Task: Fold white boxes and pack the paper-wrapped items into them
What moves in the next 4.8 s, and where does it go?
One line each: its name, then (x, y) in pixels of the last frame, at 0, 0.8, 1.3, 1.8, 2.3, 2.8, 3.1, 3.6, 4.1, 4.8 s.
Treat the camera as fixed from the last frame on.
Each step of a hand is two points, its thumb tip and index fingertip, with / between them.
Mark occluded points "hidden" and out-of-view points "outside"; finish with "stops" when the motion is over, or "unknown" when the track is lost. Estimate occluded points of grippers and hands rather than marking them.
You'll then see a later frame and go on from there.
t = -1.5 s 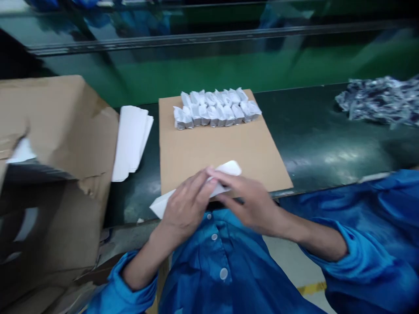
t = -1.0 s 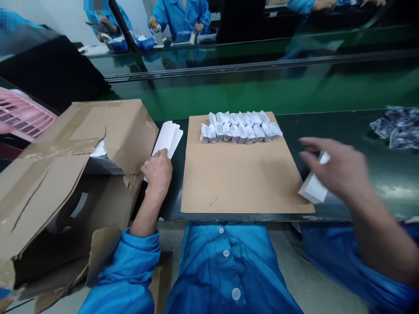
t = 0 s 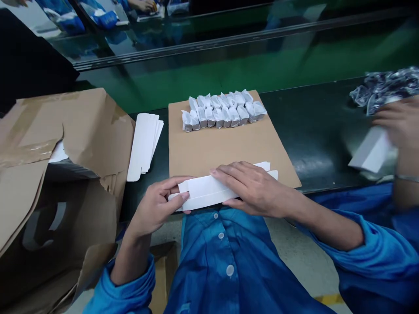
white cardboard box: (221, 188) (190, 174) (203, 198) (208, 197) (211, 203) (190, 178) (185, 179) (179, 180) (185, 180) (199, 187)
paper-wrapped item: (187, 121) (187, 121) (187, 121) (187, 121) (187, 121) (187, 121) (185, 126) (226, 152) (227, 152) (225, 180)
left hand: (189, 195)/(194, 183) (207, 178)/(170, 157) (211, 191)/(201, 175) (218, 191)/(182, 157) (215, 191)/(197, 164) (195, 188)/(192, 165) (194, 185)/(192, 169) (191, 189)/(187, 172) (189, 191)/(188, 170) (195, 195)/(197, 174)
right hand: (224, 199)/(212, 174) (204, 204)/(200, 171) (219, 140)/(213, 151) (204, 176)/(200, 174) (208, 194)/(196, 179) (192, 154)/(189, 153) (190, 123)/(180, 124) (225, 162)/(214, 139) (235, 159)/(233, 151) (233, 178)/(225, 175)

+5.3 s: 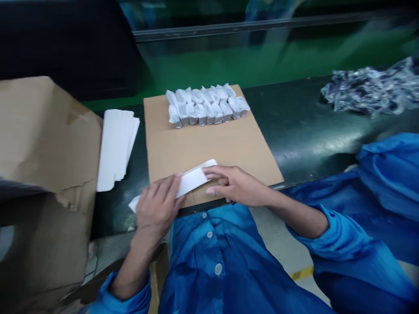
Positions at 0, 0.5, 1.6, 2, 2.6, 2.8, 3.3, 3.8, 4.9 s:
white cardboard box: (175, 188) (277, 146) (277, 146) (277, 146) hidden hidden hidden hidden hidden
white cardboard box: (109, 150) (113, 139) (200, 193) (206, 188) (169, 185) (188, 202) (190, 211) (191, 211) (173, 185)
left hand: (187, 193)/(185, 172) (123, 158)/(124, 155) (167, 202)/(172, 186) (170, 192)/(175, 186) (195, 189)/(147, 168) (196, 188)/(170, 162) (198, 195)/(186, 178) (202, 199)/(183, 169) (178, 189)/(179, 172)
right hand: (205, 185)/(197, 177) (300, 107)/(297, 103) (208, 204)/(196, 174) (211, 193)/(199, 175) (192, 211)/(191, 180) (193, 197)/(184, 170) (186, 178)/(188, 173) (190, 187)/(184, 184) (178, 120)/(174, 124)

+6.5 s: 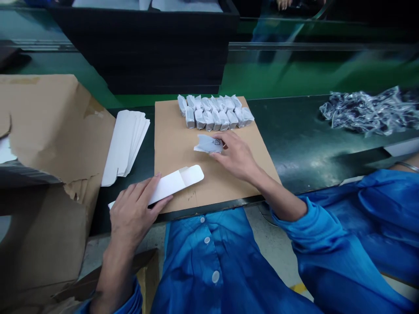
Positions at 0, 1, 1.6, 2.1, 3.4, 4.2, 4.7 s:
white cardboard box: (158, 189) (178, 191) (166, 196) (240, 165) (290, 152) stops
white cardboard box: hidden (117, 148) (117, 148) (117, 148) (201, 198) (207, 193) (180, 192)
paper-wrapped item: (209, 145) (213, 179) (207, 181) hidden hidden hidden hidden
left hand: (167, 194)/(160, 171) (187, 197)/(187, 174) (186, 193)/(205, 190) (174, 166)/(158, 141) (172, 207)/(177, 193) (170, 191)/(174, 189) (193, 178)/(164, 162)
right hand: (210, 153)/(209, 140) (211, 178)/(208, 174) (205, 180)/(200, 174) (262, 148)/(261, 137) (210, 210)/(200, 178) (217, 192)/(205, 180) (188, 216)/(186, 186)

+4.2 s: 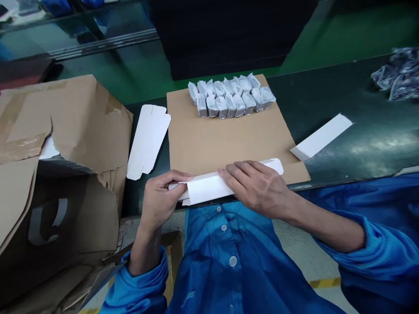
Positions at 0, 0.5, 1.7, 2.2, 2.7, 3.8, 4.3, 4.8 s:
white cardboard box: (223, 184) (196, 183) (204, 199) (202, 199) (192, 170) (182, 182) (175, 183) (183, 186)
paper-wrapped item: (193, 92) (193, 92) (193, 92) (193, 92) (193, 92) (189, 135) (208, 139) (222, 174)
left hand: (185, 181)/(189, 179) (207, 169)/(178, 153) (217, 188)/(198, 162) (213, 185)/(196, 162) (199, 183)/(195, 157) (189, 187)/(187, 171) (179, 189)/(176, 172) (186, 190)/(185, 174)
right hand: (233, 183)/(219, 171) (203, 205)/(200, 176) (207, 179)/(201, 178) (208, 183)/(192, 175) (199, 164)/(195, 165) (193, 135)/(185, 134) (213, 147)/(212, 136) (230, 181)/(216, 168)

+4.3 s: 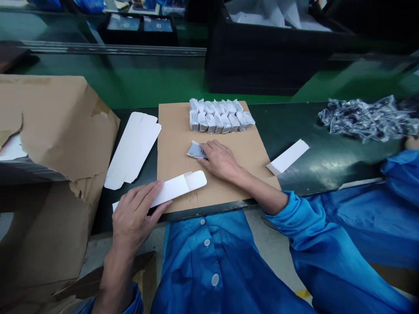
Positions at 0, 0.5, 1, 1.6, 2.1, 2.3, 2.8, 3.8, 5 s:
white cardboard box: (161, 194) (174, 196) (180, 193) (197, 185) (288, 167) (292, 159) stops
white cardboard box: hidden (130, 150) (130, 150) (130, 150) (132, 142) (134, 142) (216, 198) (222, 187) (199, 206)
paper-wrapped item: (196, 151) (210, 185) (214, 181) hidden hidden hidden hidden hidden hidden
left hand: (165, 200)/(164, 182) (172, 201)/(174, 183) (178, 199)/(183, 181) (204, 195)/(205, 176) (129, 160)/(128, 154) (133, 160)/(132, 156) (184, 199)/(178, 184) (188, 189)/(187, 184) (202, 196)/(192, 180)
right hand: (200, 159)/(200, 148) (217, 191)/(205, 179) (221, 186)/(207, 163) (220, 176)/(211, 152) (268, 141)/(266, 133) (179, 183)/(177, 158) (218, 213)/(213, 204) (219, 192)/(209, 174) (205, 158)/(206, 170)

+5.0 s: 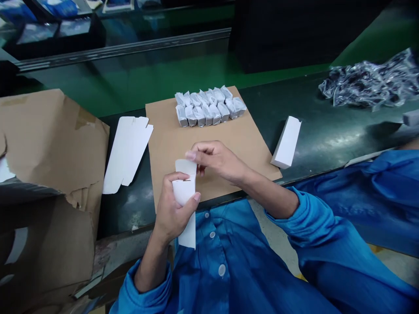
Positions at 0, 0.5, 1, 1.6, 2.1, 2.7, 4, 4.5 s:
white cardboard box: (186, 203) (183, 203) (185, 208) (190, 196) (171, 172) (160, 188) (160, 198) (169, 191)
paper-wrapped item: (181, 116) (181, 116) (181, 116) (181, 116) (181, 116) (179, 114) (193, 175) (197, 171)
paper-wrapped item: (179, 99) (179, 99) (179, 99) (179, 99) (179, 99) (177, 95) (170, 106) (170, 106)
left hand: (196, 192)/(184, 177) (199, 192)/(171, 160) (199, 192)/(171, 158) (200, 188)/(166, 159) (159, 168)/(126, 155) (178, 188)/(169, 169) (181, 191)/(172, 168) (184, 195)/(194, 177)
right hand: (186, 154)/(193, 165) (180, 178)/(180, 176) (187, 181)/(181, 179) (180, 197)/(170, 179) (196, 191)/(188, 177) (182, 117)/(180, 120) (205, 172)/(191, 170) (204, 172)/(194, 162)

